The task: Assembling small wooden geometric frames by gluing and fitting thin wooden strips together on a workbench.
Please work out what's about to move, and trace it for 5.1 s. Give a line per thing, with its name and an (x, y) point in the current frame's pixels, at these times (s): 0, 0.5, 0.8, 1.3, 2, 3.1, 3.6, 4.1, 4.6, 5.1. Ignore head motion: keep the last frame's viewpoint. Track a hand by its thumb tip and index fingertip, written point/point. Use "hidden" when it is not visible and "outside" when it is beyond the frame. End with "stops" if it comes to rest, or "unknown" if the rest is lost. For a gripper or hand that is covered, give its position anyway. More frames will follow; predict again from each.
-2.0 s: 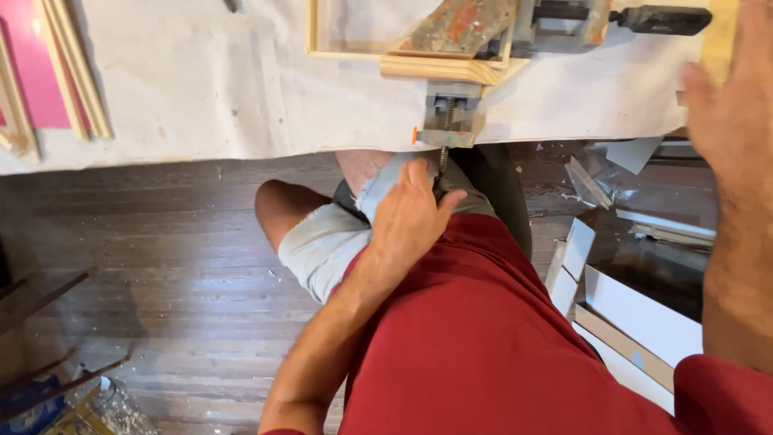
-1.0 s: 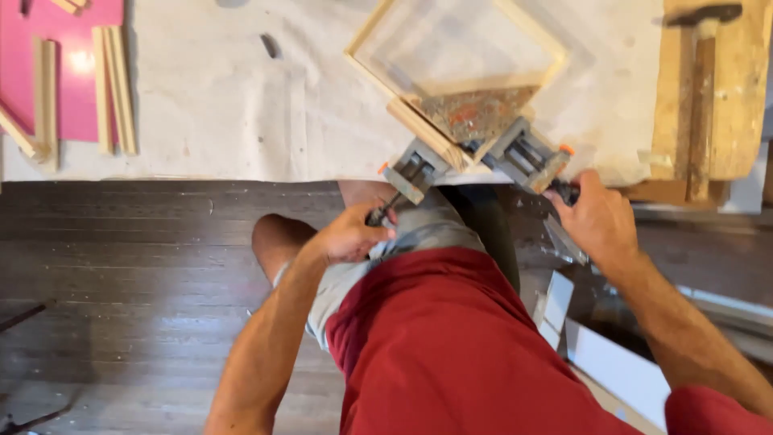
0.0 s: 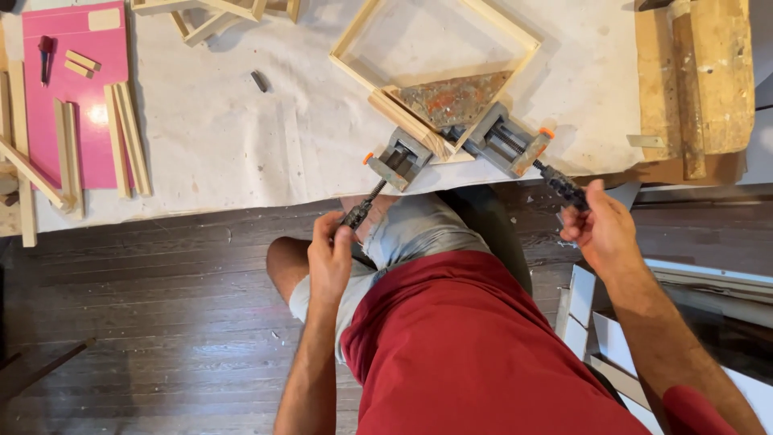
gray metal corner clamp: (459, 145) (462, 146) (463, 144) (454, 139) (460, 130) (446, 134) stops
rectangular wooden frame: (435, 54) (434, 54) (431, 52) (431, 52) (431, 52) (427, 41) (482, 85) (477, 163) (469, 252) (427, 346)
paint-stained trapezoid wooden block: (449, 99) (450, 101) (450, 99) (447, 104) (618, 2) (600, 55) stops
left hand: (343, 227)/(348, 224) (335, 222)/(348, 255) (364, 198)/(342, 184) (429, 170)/(397, 124) (428, 168)/(404, 127) (422, 121)/(406, 102) (421, 82)/(426, 42) (418, 156)/(433, 138) (385, 283)/(401, 244) unknown
right hand: (585, 186)/(580, 199) (587, 187)/(576, 191) (538, 179)/(568, 145) (470, 150)/(500, 79) (576, 40)/outside (461, 94)/(468, 71) outside (433, 97)/(454, 56) (519, 232)/(492, 211) unknown

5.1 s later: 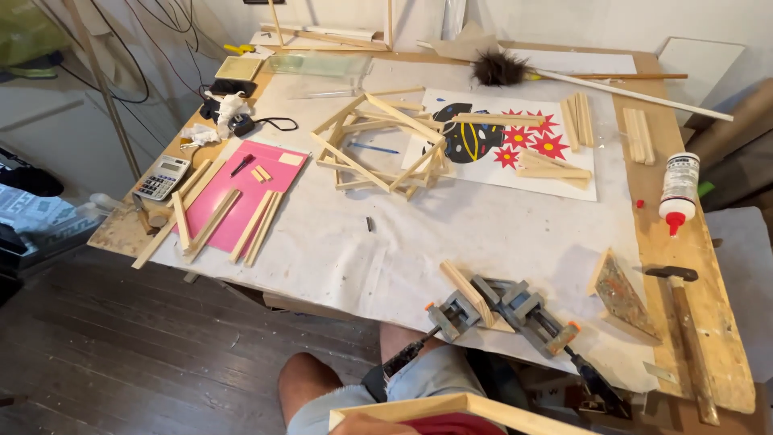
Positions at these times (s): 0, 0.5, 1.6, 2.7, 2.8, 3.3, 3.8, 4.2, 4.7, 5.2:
rectangular wooden frame: (513, 397) outside (497, 419) (495, 407) (497, 404) (493, 407) (489, 403) (484, 399) (372, 227) (379, 142)

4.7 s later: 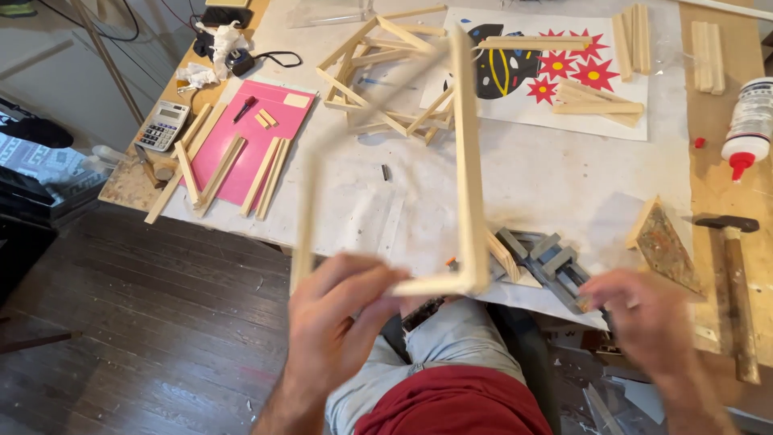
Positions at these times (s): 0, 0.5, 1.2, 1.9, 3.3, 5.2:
rectangular wooden frame: (393, 187) (394, 82) (404, 87) stops
left hand: (397, 290)/(400, 268) (412, 112)/(432, 93) (356, 159)/(352, 149) (361, 177)/(353, 166) (369, 158)/(358, 162) (381, 146)/(362, 140)
right hand: (605, 283)/(589, 294) (504, 354)/(513, 369) (564, 304)/(558, 314) (532, 179)/(551, 189) (533, 185)/(543, 190) outside

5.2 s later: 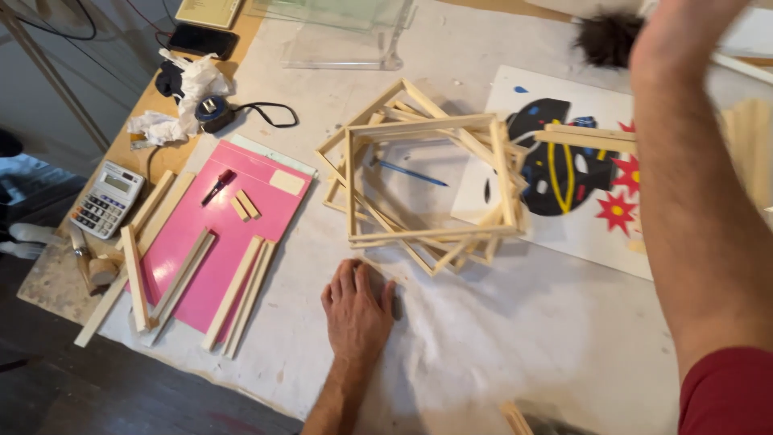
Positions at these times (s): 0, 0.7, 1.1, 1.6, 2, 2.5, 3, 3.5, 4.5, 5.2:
short wooden strip: hidden (512, 387) outside outside outside outside outside outside outside outside
short wooden strip: hidden (532, 385) outside outside outside outside outside outside outside outside
left hand: (392, 284)/(367, 268) (519, 423)/(517, 399) outside outside outside outside outside outside outside outside

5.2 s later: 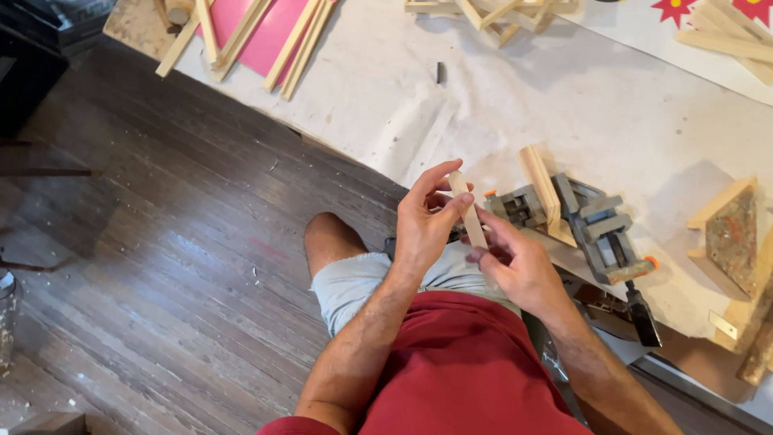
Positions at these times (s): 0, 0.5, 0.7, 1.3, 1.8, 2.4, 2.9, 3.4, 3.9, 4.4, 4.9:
short wooden strip: (466, 215) (447, 229) (445, 237) (425, 235) (406, 224) (380, 121) (376, 123) stops
short wooden strip: (471, 215) (452, 229) (449, 236) (429, 234) (409, 223) (381, 115) (377, 117) stops
long wooden strip: (208, 27) (208, 27) (208, 27) (208, 27) (208, 27) (208, 27) (243, 19) (183, 1) (220, 47) (189, 42) (199, 46)
left hand: (468, 195)/(453, 160) (446, 198)/(430, 167) (443, 203)/(429, 173) (418, 199)/(411, 176) (392, 188)/(385, 165) (233, 59)/(213, 50) (249, 51)/(237, 47) (234, 33)/(221, 32) (256, 35)/(239, 36) (239, 36)/(223, 25) (243, 39)/(236, 32)
right hand: (470, 250)/(471, 214) (460, 275)/(461, 240) (453, 276)/(455, 242) (432, 271)/(434, 243) (411, 253)/(411, 228) (399, 131)/(391, 113) (396, 127)/(389, 110) stops

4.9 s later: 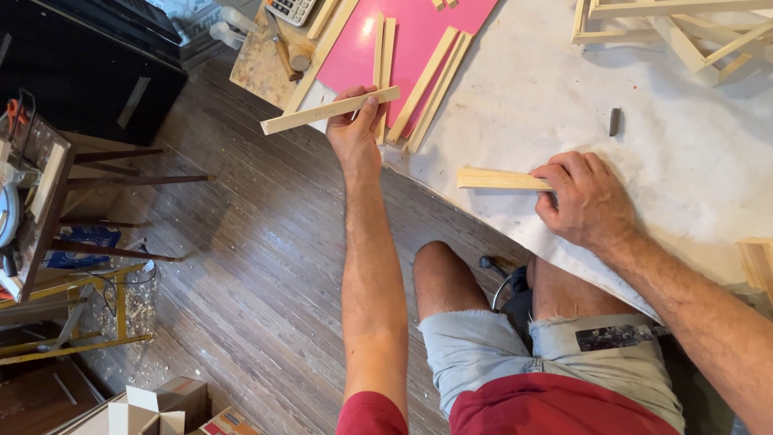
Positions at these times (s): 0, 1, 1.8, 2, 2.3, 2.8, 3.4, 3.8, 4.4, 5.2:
long wooden strip: (330, 110) (295, 72) (317, 88) (386, 137) (531, 269) (509, 280) (531, 350) (548, 359) (545, 350) (530, 344)
long wooden strip: (377, 70) (377, 70) (355, 75) (430, 92) (532, 217) (520, 280) (535, 346) (553, 352) (550, 345) (546, 337)
left hand: (374, 97)/(367, 90) (347, 116)/(339, 102) (367, 125)/(361, 118) (421, 171)/(414, 161) (525, 284)/(516, 270) (511, 301)/(518, 288) (512, 311)/(481, 260) (539, 313)/(527, 270) (537, 305)/(524, 263) (530, 299)/(506, 263)
right hand: (551, 193)/(539, 172) (551, 192)/(540, 171) (545, 192)/(540, 173) (536, 195)/(542, 168) (518, 235)/(544, 198) (536, 297)/(533, 272) (540, 357)/(528, 317) (547, 370)/(543, 322) (544, 362)/(541, 319) (542, 338)/(544, 324)

